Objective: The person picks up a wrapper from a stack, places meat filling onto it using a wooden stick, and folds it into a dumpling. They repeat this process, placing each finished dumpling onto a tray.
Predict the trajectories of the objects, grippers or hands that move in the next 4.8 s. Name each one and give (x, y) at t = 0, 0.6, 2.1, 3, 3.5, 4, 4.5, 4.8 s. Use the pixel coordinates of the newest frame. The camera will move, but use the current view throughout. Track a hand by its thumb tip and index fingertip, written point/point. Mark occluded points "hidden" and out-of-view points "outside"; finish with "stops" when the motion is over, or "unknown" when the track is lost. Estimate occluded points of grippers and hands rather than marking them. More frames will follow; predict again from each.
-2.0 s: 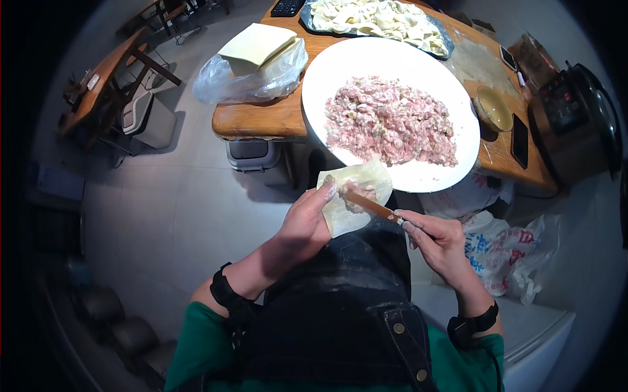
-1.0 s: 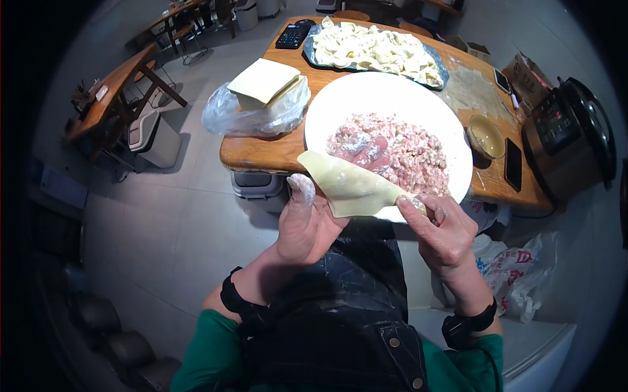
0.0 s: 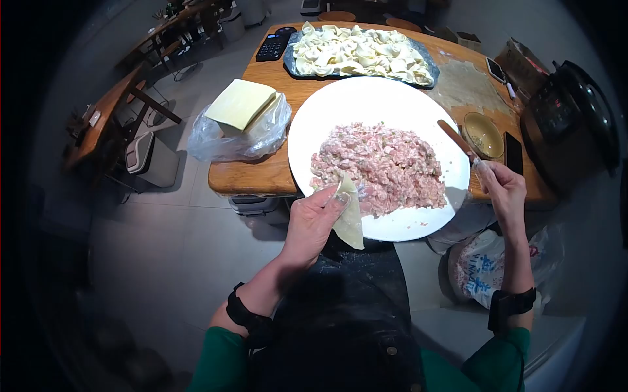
flat wooden stick: (458, 140) (405, 185) (420, 165) (396, 193) (387, 191) (365, 169) (264, 105) (364, 176)
pale square dumpling wrapper: hidden hidden (251, 99) (239, 99) (240, 94) (230, 90) (196, 69) (246, 214)
left hand: (346, 197)/(354, 186) (327, 188)/(343, 170) (232, 104)/(234, 97) (232, 87)/(231, 86) (226, 84)/(225, 85) (205, 70)/(211, 72) (167, 54)/(176, 51) (226, 183)/(246, 183)
right hand: (480, 165)/(474, 166) (365, 228)/(374, 213) (435, 200)/(429, 179) (419, 222)/(411, 205) (412, 220)/(404, 203) (394, 199)/(384, 181) (312, 120)/(286, 107) (408, 205)/(392, 183)

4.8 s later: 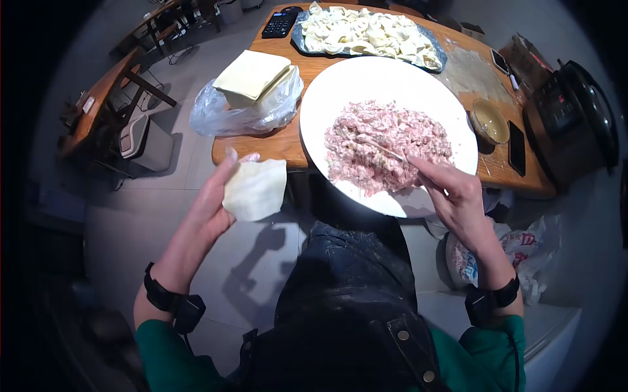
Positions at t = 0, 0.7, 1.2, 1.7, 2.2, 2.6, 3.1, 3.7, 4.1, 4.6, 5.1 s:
flat wooden stick: (385, 150) (380, 193) (384, 190) (359, 214) (382, 218) (426, 187) (466, 157) (494, 133) (390, 168) (435, 167) (354, 198)
pale square dumpling wrapper: (256, 189) (318, 230) (330, 226) (339, 221) (330, 206) (347, 194) (346, 187) (355, 181) (367, 191) (370, 182) (371, 193)
left hand: (236, 155)/(256, 157) (294, 222)/(311, 211) (307, 212)/(333, 207) (321, 199)/(347, 195) (303, 192)/(334, 184) (307, 172)/(346, 151) (326, 183)/(345, 152) (346, 164)/(354, 154) (364, 173)/(367, 157) (338, 163)/(356, 143) (367, 194)/(378, 176)
right hand: (427, 180)/(414, 157) (414, 221)/(396, 201) (422, 226)/(405, 204) (403, 248)/(381, 228) (413, 238)/(403, 222) (415, 228)/(396, 204) (402, 227)/(384, 209) (511, 146)/(510, 147) (430, 188)/(423, 186) (394, 197)/(396, 180) (396, 187)/(395, 182)

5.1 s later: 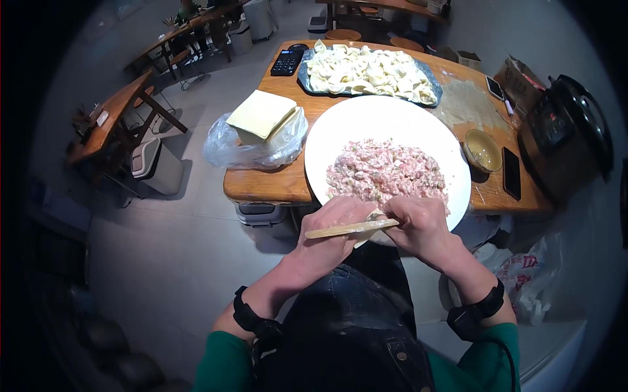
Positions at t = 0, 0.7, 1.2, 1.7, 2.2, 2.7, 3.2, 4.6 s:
flat wooden stick: (351, 228) (392, 165) (396, 223) (382, 215) (371, 240) (361, 234) (363, 239) (488, 154)
pale square dumpling wrapper: (261, 113) (267, 110) (231, 98) (308, 254) (341, 249) (342, 245) (342, 240) (365, 206)
left hand: (362, 225)/(372, 208) (250, 123)/(255, 116) (203, 91)/(220, 83) (289, 241)/(307, 235) (329, 230)/(349, 222) unknown
right hand: (389, 219)/(387, 214) (405, 198)/(400, 182) (429, 247)/(417, 229) (416, 244)/(401, 223) (405, 270)/(388, 249) (403, 263)/(386, 245) (398, 259)/(386, 236) (502, 171)/(499, 167)

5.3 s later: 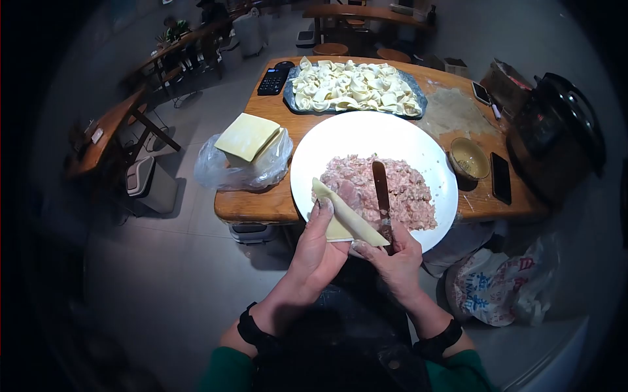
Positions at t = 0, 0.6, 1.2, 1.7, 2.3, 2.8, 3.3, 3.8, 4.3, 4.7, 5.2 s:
flat wooden stick: (382, 196) (339, 234) (390, 153) (400, 227) (393, 235) (394, 238) (392, 239) (285, 158) (267, 144) (374, 183) (392, 244)
pale square dumpling wrapper: (345, 218) (358, 240) hidden hidden hidden hidden hidden hidden hidden hidden hidden
pale square dumpling wrapper: hidden (248, 131) (248, 131) (251, 135) (245, 135) (227, 101) (238, 120) (257, 129) (227, 110) (212, 186) (297, 266)
left hand: (323, 200)/(332, 183) (348, 231)/(360, 214) (241, 154)/(245, 147) (240, 142)/(241, 139) (240, 133)/(237, 132) (210, 88)/(212, 88) (228, 114)/(234, 115) (255, 123)/(254, 121) (210, 100)/(220, 99) (188, 185)/(203, 171) (277, 265)/(291, 252)
right hand: (356, 246)/(368, 223) (376, 231)/(373, 213) (409, 180)/(403, 164) (423, 251)/(415, 236) (415, 256)/(406, 243) (416, 259)/(409, 247) (414, 260)/(407, 248) (351, 192)/(316, 165) (312, 163)/(288, 145) (413, 212)/(401, 192) (422, 265)/(406, 250)

